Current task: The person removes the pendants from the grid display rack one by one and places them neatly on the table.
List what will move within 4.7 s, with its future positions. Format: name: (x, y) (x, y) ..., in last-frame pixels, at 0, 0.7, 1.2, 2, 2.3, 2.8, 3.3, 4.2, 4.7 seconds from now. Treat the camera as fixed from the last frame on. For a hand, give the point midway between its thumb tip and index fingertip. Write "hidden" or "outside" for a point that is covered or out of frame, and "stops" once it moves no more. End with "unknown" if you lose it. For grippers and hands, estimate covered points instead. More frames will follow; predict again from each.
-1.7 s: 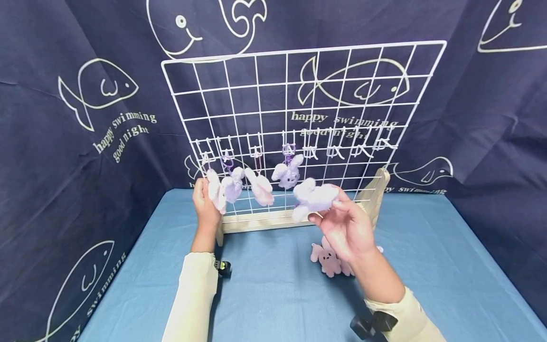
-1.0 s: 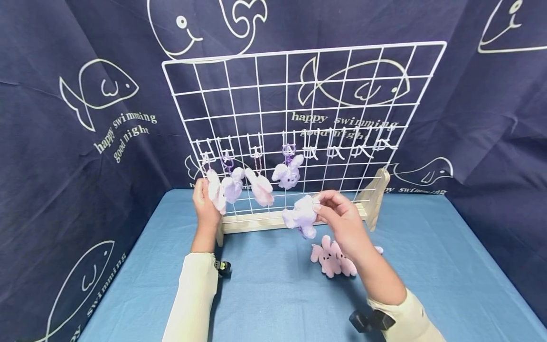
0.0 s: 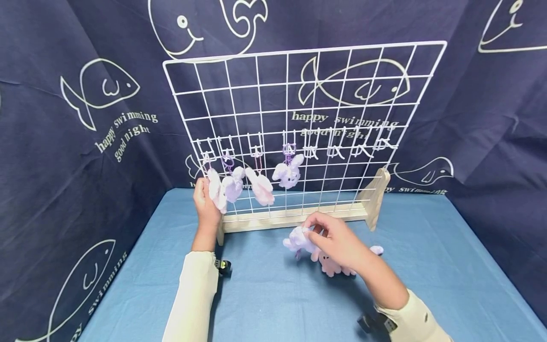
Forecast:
purple plush bunny pendant: (299, 239) (297, 246) (296, 244) (300, 255) (304, 259) (303, 262) (307, 257) stops
right hand: (311, 233) (307, 240) (306, 241) (306, 258) (310, 263) (309, 263) (320, 252) (318, 240) (307, 203)

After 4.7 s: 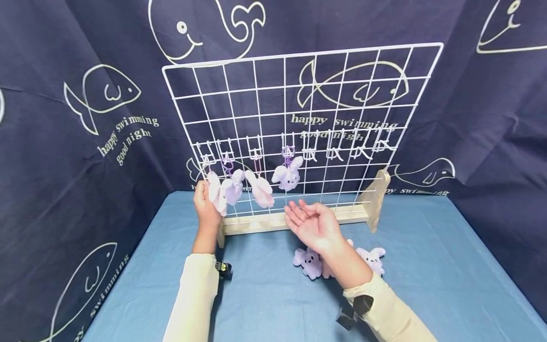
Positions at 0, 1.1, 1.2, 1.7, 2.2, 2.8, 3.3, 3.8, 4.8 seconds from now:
purple plush bunny pendant: (288, 177) (289, 186) (291, 186) (295, 193) (296, 195) (294, 196) (293, 199) (290, 203) (285, 221)
right hand: (307, 205) (301, 188) (301, 188) (305, 192) (308, 195) (306, 197) (299, 191) (297, 201) (293, 212)

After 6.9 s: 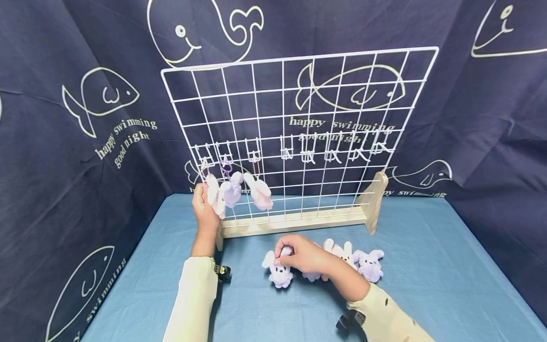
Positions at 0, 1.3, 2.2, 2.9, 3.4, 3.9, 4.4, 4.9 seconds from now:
pale pink plush bunny pendant: (260, 193) (260, 193) (260, 193) (268, 194) (269, 197) (270, 200) (272, 209) (267, 219)
right hand: (282, 261) (282, 246) (280, 199) (285, 202) (286, 206) (284, 207) (279, 208) (275, 214)

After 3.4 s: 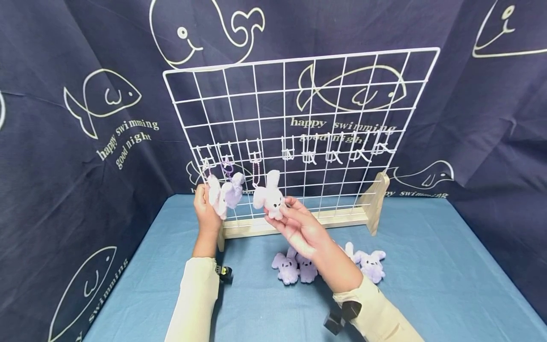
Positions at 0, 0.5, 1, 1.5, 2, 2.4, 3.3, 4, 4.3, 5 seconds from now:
pale pink plush bunny pendant: (270, 198) (272, 201) (273, 209) (269, 220) (264, 228) (263, 240) (266, 252) (267, 262) (268, 264) (266, 270)
right hand: (288, 207) (285, 207) (281, 209) (276, 215) (275, 225) (272, 228) (271, 234) (269, 245) (269, 247) (269, 253)

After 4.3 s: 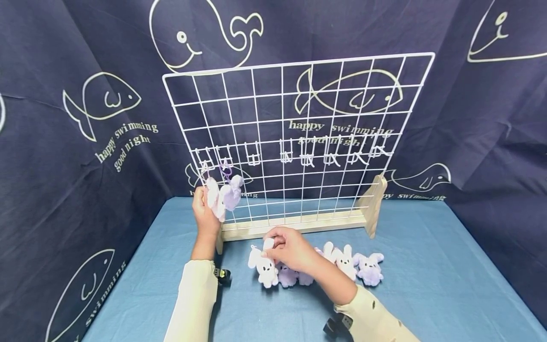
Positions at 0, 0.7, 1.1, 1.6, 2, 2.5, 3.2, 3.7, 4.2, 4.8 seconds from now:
right hand: (268, 250) (267, 256) (268, 256) (267, 257) (266, 260) (264, 255) (252, 216) (245, 207) (240, 201) (241, 210)

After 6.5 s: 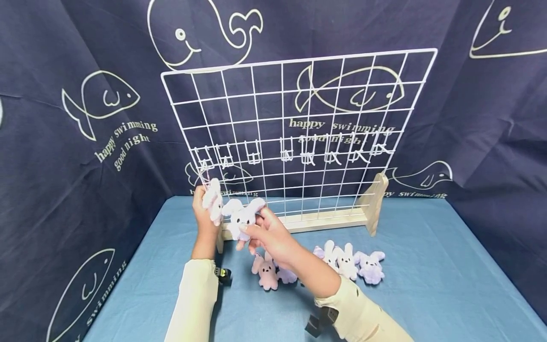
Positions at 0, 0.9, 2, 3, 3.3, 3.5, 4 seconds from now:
purple plush bunny pendant: (244, 219) (239, 235) (245, 264) (248, 270) (249, 272) (249, 271) (254, 270)
right hand: (247, 222) (246, 238) (251, 258) (253, 268) (253, 270) (253, 270) (257, 269)

